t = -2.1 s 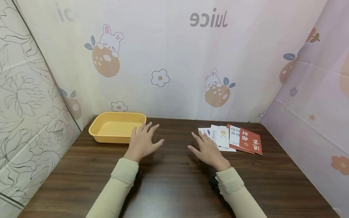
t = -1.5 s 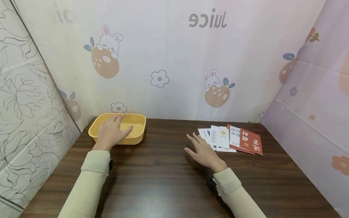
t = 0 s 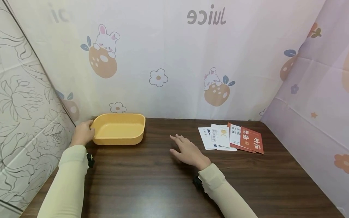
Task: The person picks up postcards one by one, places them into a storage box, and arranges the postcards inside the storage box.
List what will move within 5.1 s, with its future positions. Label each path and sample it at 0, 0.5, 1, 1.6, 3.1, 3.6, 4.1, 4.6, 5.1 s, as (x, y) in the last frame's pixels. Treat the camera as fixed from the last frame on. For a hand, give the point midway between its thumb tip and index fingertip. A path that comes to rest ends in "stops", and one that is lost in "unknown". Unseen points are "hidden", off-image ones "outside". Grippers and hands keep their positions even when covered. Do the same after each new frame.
yellow plastic storage box: (118, 128) (119, 133) (121, 136) (128, 140) (156, 149) (165, 151) (172, 153) stops
left hand: (95, 124) (97, 126) (100, 129) (106, 133) (135, 142) (143, 143) (149, 144) stops

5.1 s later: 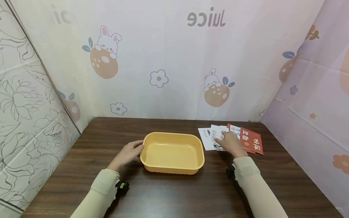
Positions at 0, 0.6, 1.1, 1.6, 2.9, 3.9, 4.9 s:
white postcard with sun and moon: (219, 136) (220, 135) (219, 136) (219, 136) (221, 132) (212, 127) (188, 134)
right hand: (224, 137) (228, 139) (227, 139) (227, 138) (236, 128) (222, 117) (194, 123)

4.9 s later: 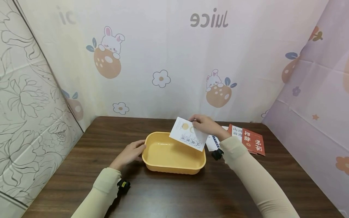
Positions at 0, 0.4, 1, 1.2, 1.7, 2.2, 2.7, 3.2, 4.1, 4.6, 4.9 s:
white postcard with sun and moon: (189, 134) (183, 140) (177, 152) (176, 154) (176, 156) stops
right hand: (196, 124) (188, 129) (181, 141) (180, 145) (181, 149) (181, 153) (181, 154) (181, 151) (190, 135) (205, 129) (214, 131)

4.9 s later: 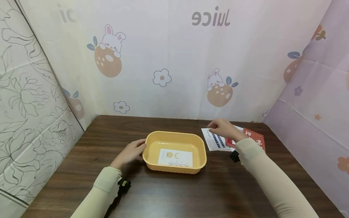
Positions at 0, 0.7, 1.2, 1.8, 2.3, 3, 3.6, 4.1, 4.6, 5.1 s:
red postcard with large white characters: (255, 138) (255, 138) (248, 139) (252, 139) (253, 139) (254, 139) (254, 136) (249, 133) (242, 129) (232, 126)
right hand: (215, 130) (238, 134) (253, 137) (263, 141) (263, 142) (269, 141) (272, 137) unknown

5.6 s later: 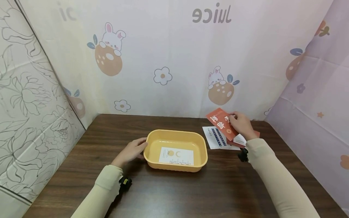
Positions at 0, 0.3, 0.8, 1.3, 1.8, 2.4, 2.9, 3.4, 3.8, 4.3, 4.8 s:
red postcard with large white characters: (222, 124) (215, 125) (203, 129) (196, 133) (188, 134) (181, 142) (178, 147) (177, 151) (176, 153) stops
right hand: (235, 115) (225, 115) (212, 118) (204, 121) (195, 123) (186, 130) (182, 136) (180, 141) (181, 146) (182, 148) (182, 151)

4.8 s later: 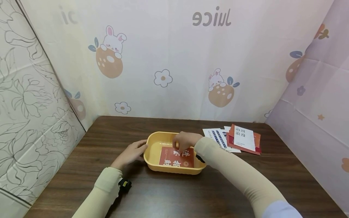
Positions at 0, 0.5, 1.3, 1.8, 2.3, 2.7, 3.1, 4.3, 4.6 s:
right hand: (182, 153) (182, 155) (184, 148) (190, 142) (200, 135) (212, 129) (229, 126) (250, 136) (250, 139)

